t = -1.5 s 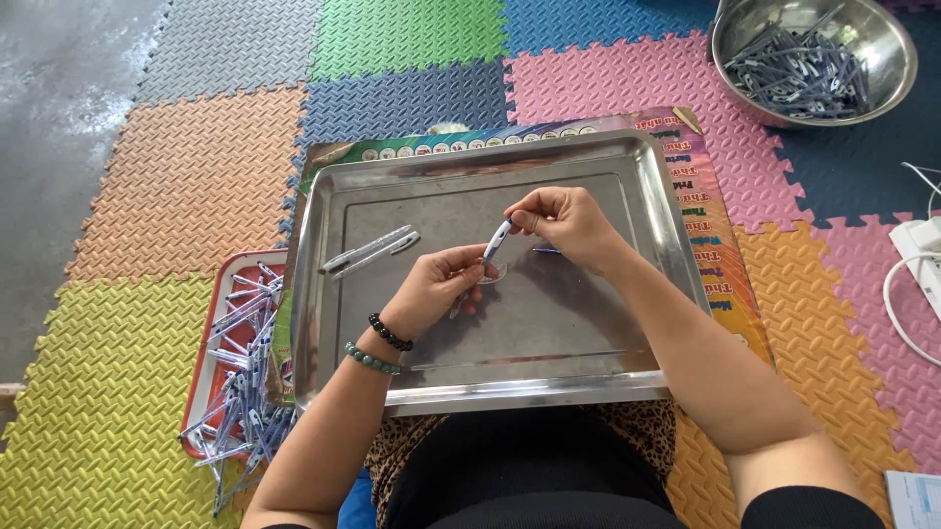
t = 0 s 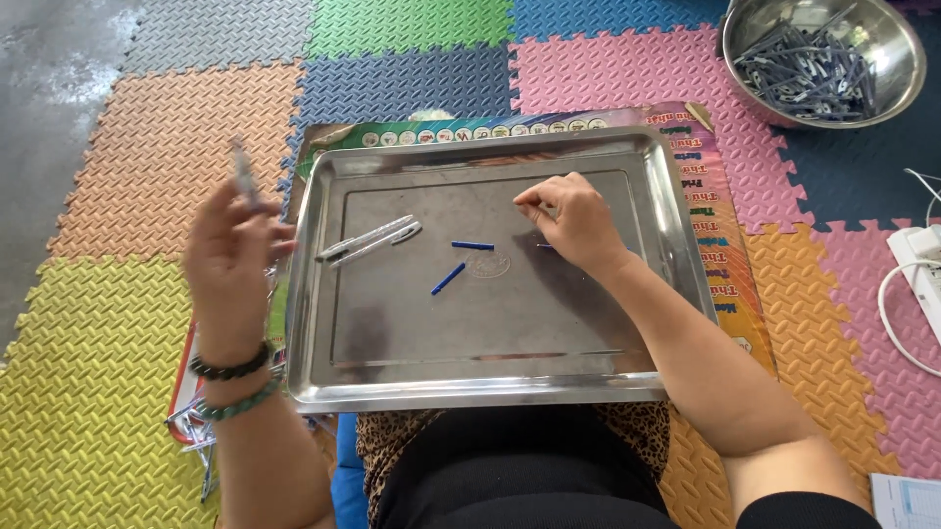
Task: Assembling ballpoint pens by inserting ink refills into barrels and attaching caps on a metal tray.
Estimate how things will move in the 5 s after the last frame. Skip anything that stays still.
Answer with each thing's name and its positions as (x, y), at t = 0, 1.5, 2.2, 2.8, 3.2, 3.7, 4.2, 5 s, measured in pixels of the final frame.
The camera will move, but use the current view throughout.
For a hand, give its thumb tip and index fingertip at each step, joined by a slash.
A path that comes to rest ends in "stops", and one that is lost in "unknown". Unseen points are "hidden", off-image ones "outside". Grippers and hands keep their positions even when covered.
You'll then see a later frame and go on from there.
white pen barrel: (365, 237) (453, 204) (497, 281) (489, 288) (487, 286) (487, 293) (486, 282) (484, 283)
thin blue ink refill: hidden (574, 246) hidden hidden hidden hidden (563, 248) (530, 221)
left hand: (259, 218)/(240, 178) (434, 215)/(432, 197) (496, 260)/(495, 226) (495, 269)/(501, 241) (493, 270)/(500, 241) (493, 273)/(501, 246) (484, 249)/(486, 215) (489, 257)/(487, 220)
right hand: (521, 208)/(518, 203) (559, 193)/(559, 191) (512, 225)/(512, 221) (512, 235)/(515, 231) (514, 237)/(517, 232) (513, 244)/(512, 239) (571, 259)/(577, 241) (532, 226)/(529, 222)

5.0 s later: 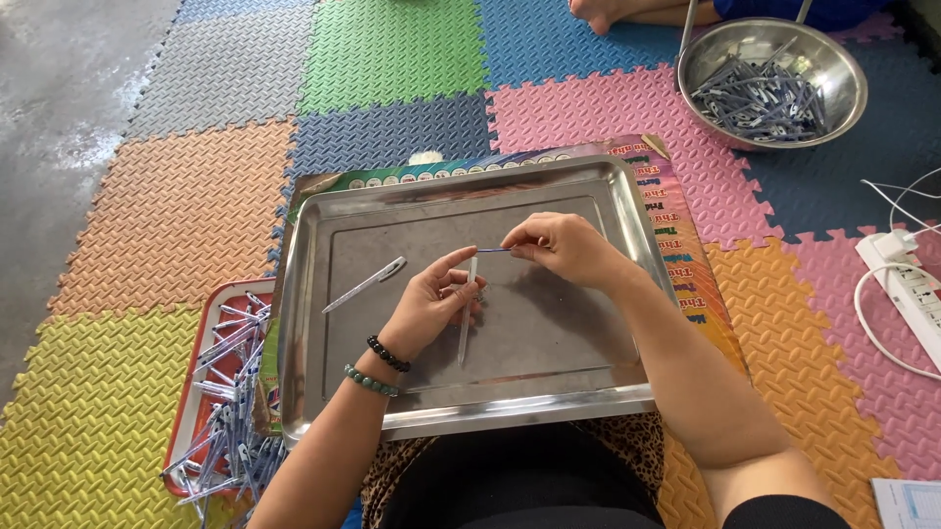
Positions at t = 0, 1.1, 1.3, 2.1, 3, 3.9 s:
white pen barrel: (468, 309) (467, 317) (466, 315) (473, 323) (407, 258) (464, 301)
short blue pen cap piece: (431, 309) (431, 309) (431, 309) (431, 309) (431, 309) (479, 246)
left hand: (473, 284)/(471, 249) (479, 293)/(480, 260) (479, 293)/(480, 260) (484, 304)/(492, 269) (391, 237)/(372, 204) (467, 276)/(462, 244)
right hand: (512, 253)/(509, 249) (515, 240)/(515, 238) (515, 239)/(515, 237) (512, 225)/(511, 198) (447, 293)/(432, 285) (486, 246)/(483, 245)

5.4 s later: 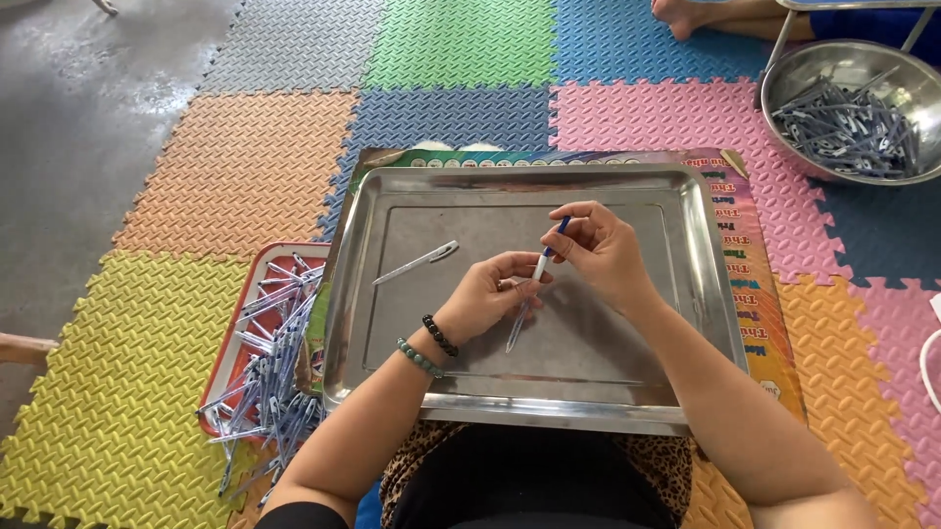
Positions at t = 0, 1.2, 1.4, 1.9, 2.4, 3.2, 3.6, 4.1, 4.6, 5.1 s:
white pen barrel: (526, 303) (521, 296) (520, 297) (518, 297) (520, 297) (367, 191) (244, 283) hidden hidden hidden
white pen barrel: (416, 263) (416, 263) (416, 263) (416, 263) (416, 263) (416, 263) (416, 263) (416, 263) (468, 250) (569, 298)
left hand: (536, 284)/(540, 259) (525, 276)/(531, 265) (525, 275)/(531, 266) (525, 275)/(530, 266) (527, 272)/(531, 266) (366, 203)/(364, 185) (249, 286)/(240, 278) (319, 238)/(314, 225) (430, 266)/(443, 240) (535, 303)/(537, 241)
right hand: (550, 237)/(554, 217) (562, 225)/(562, 214) (559, 222)/(561, 222) (556, 228)/(551, 235) (542, 242)/(543, 251) (572, 246)/(577, 245) (579, 247)/(582, 247) (579, 249)/(581, 250) (581, 235)/(578, 230) (545, 237)/(550, 230)

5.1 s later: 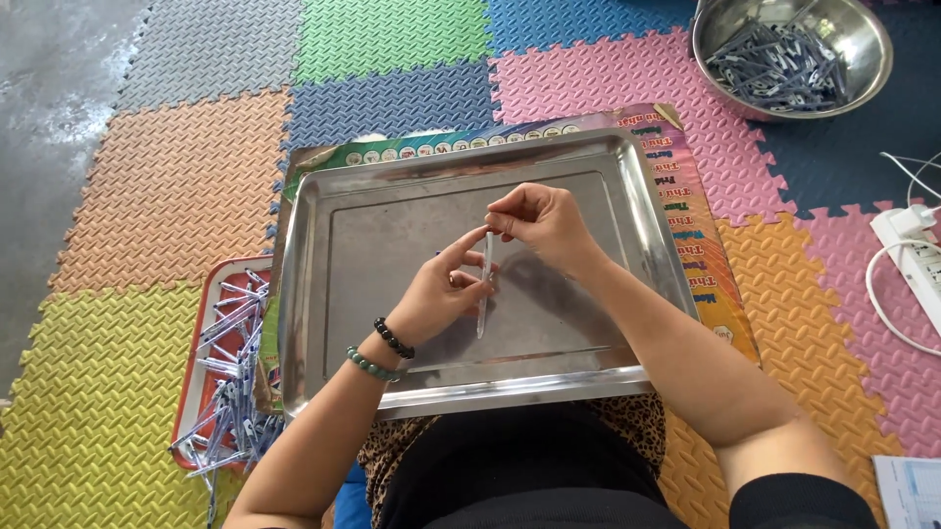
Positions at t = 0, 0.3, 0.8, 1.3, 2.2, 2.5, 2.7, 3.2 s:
white pen barrel: (485, 282) (483, 285) (479, 289) (462, 279) (459, 282) (420, 243) (424, 252) (451, 273)
thin blue ink refill: hidden hidden hidden (524, 224) (481, 222) hidden hidden hidden
short blue pen cap piece: (458, 257) (458, 257) (458, 257) (458, 257) (458, 257) (458, 257) (457, 256) (483, 192)
left hand: (487, 287)/(482, 225) (484, 290)/(480, 227) (481, 292)/(480, 231) (462, 281)/(459, 222) (458, 288)/(467, 229) (423, 245)/(397, 183) (427, 254)/(405, 190) (454, 274)/(451, 214)
right hand: (489, 220)/(493, 213) (488, 222)/(495, 216) (488, 240)/(494, 236) (538, 231)/(537, 226) (488, 216)/(482, 218) (461, 245)/(463, 236) (471, 255)/(474, 249) (493, 188)/(496, 184)

